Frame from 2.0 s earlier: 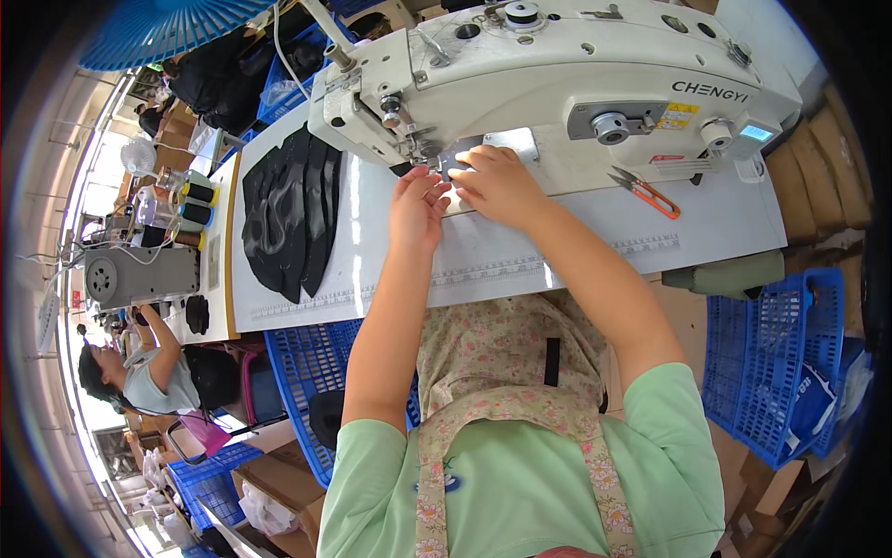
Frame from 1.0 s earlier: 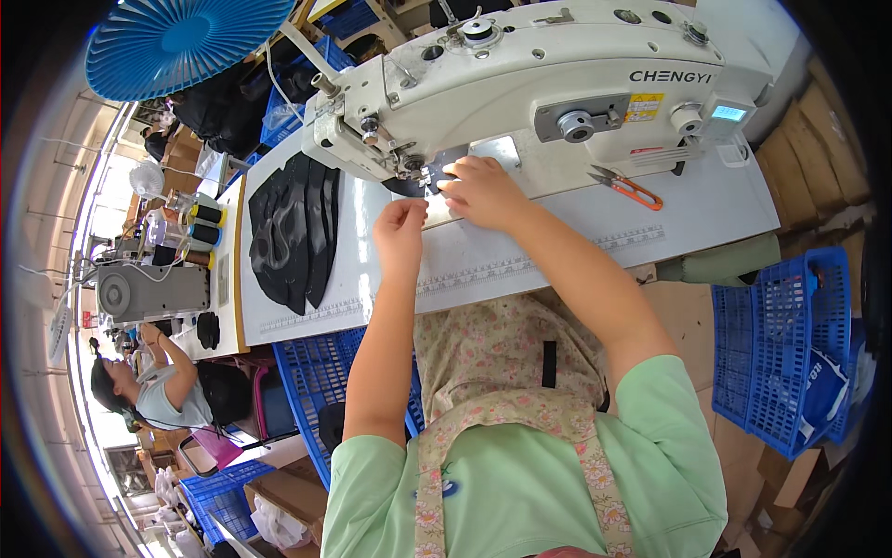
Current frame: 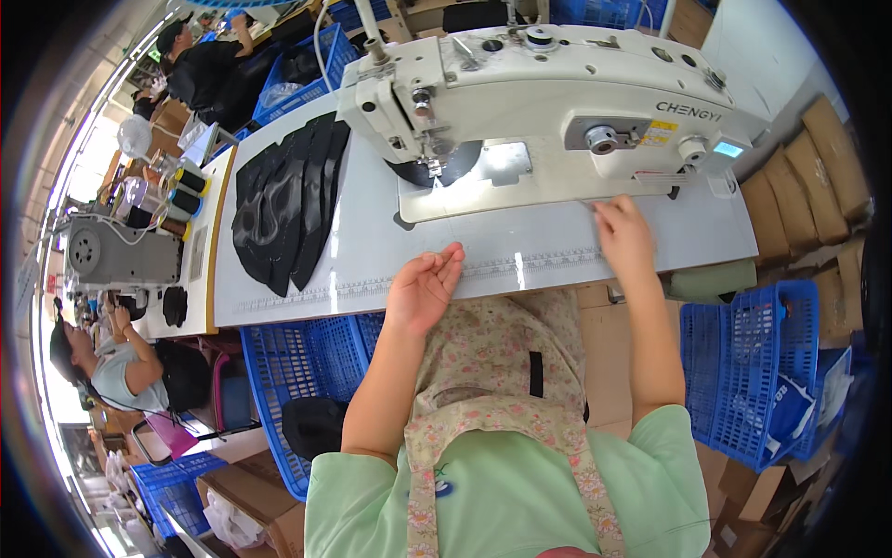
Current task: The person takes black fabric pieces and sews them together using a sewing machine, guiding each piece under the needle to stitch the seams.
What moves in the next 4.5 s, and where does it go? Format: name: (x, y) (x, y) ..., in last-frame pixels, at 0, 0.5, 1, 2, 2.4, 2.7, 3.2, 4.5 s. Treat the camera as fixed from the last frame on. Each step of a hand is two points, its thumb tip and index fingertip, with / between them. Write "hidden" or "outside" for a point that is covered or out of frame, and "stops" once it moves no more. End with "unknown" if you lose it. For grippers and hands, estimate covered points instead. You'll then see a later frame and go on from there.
orange thread snips: (608, 212) (482, 257) (557, 207) (594, 203) stops
left hand: (427, 257)/(434, 264) (446, 262)/(454, 263) (448, 260)/(455, 260) (435, 217)/(435, 208) (427, 169)/(435, 174) (426, 170)/(434, 171) (427, 169)/(433, 169) (425, 210)/(423, 211)
right hand: (599, 218)/(597, 202) (491, 266)/(481, 245) (555, 225)/(549, 204) (460, 182)/(466, 177) (446, 173)/(461, 169) (443, 169)/(457, 173) (440, 166)/(458, 175) (427, 198)/(423, 183)

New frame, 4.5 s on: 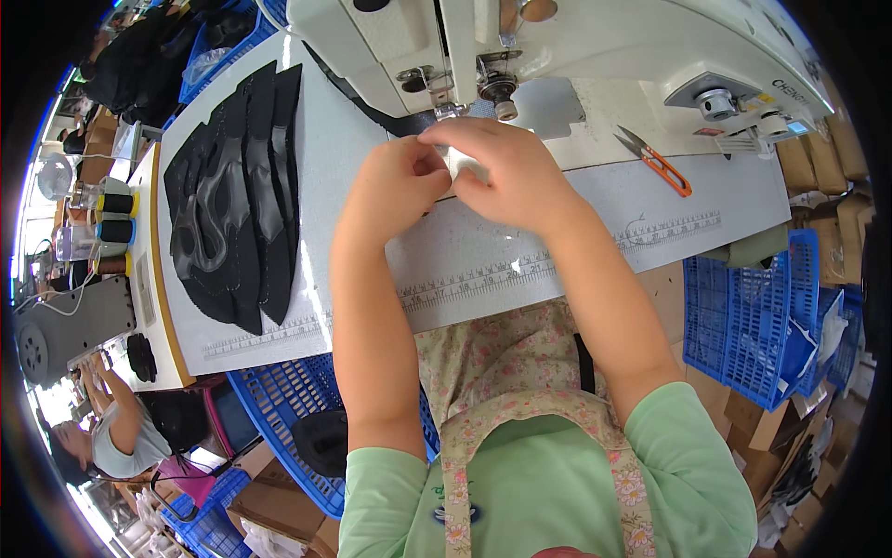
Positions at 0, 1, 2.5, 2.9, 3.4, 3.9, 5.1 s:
left hand: (439, 178)/(434, 178) (433, 127)/(428, 128) (434, 128)/(428, 126) (439, 125)/(440, 119) (445, 123)/(442, 116) (438, 115)/(424, 140) (434, 138)/(431, 135)
right hand: (451, 165)/(441, 142) (461, 121)/(468, 117) (462, 128)/(475, 122) (454, 119)/(469, 120) (456, 118)/(471, 118) (467, 124)/(478, 126) (458, 141)/(466, 135)

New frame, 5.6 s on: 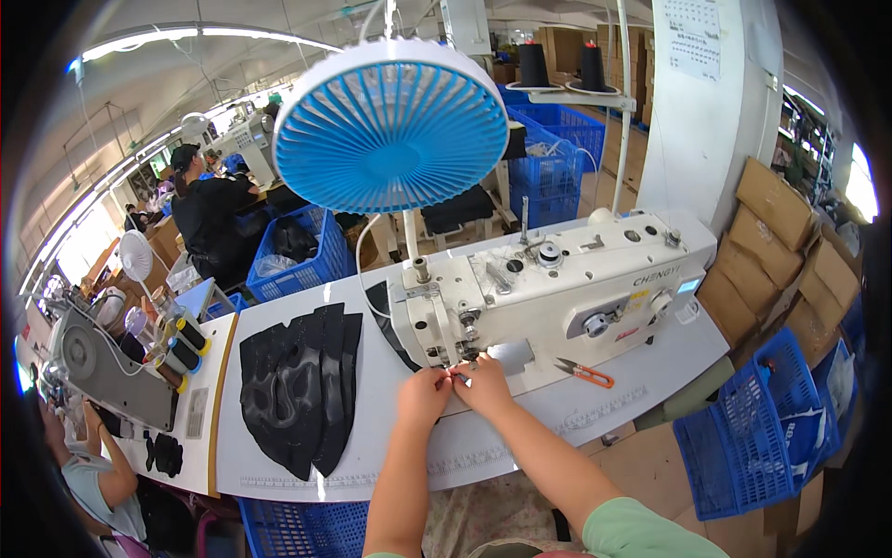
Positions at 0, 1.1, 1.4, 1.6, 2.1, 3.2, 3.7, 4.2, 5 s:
curved black fabric piece: (387, 321) (387, 321) (387, 321) (387, 321) (387, 321) (387, 321) (387, 321) (387, 321) (429, 370)

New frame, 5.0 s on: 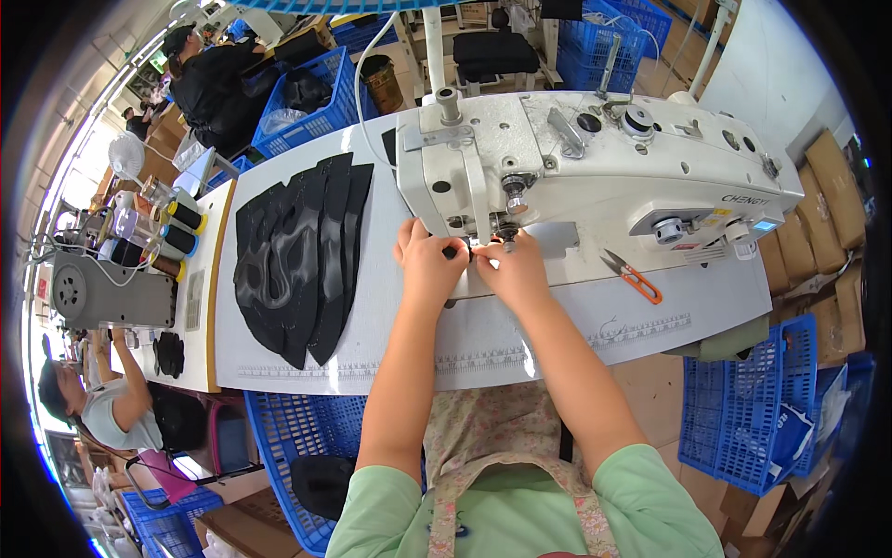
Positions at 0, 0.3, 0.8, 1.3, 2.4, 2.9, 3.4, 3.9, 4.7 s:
curved black fabric piece: (450, 251) (455, 243) (467, 245) (471, 252) (463, 234) (462, 232) (456, 230) (455, 230) (447, 233)
left hand: (458, 252)/(457, 249) (454, 243)/(450, 231) (439, 234)/(417, 227) (449, 256)/(439, 239) (459, 255)/(451, 239) (465, 256)/(457, 242) (460, 253)/(455, 242) (459, 251)/(453, 236) (452, 248)/(449, 228)
right hand: (481, 256)/(480, 251) (479, 260)/(478, 255) (486, 257)/(483, 253) (501, 276)/(499, 263) (503, 273)/(507, 265) stops

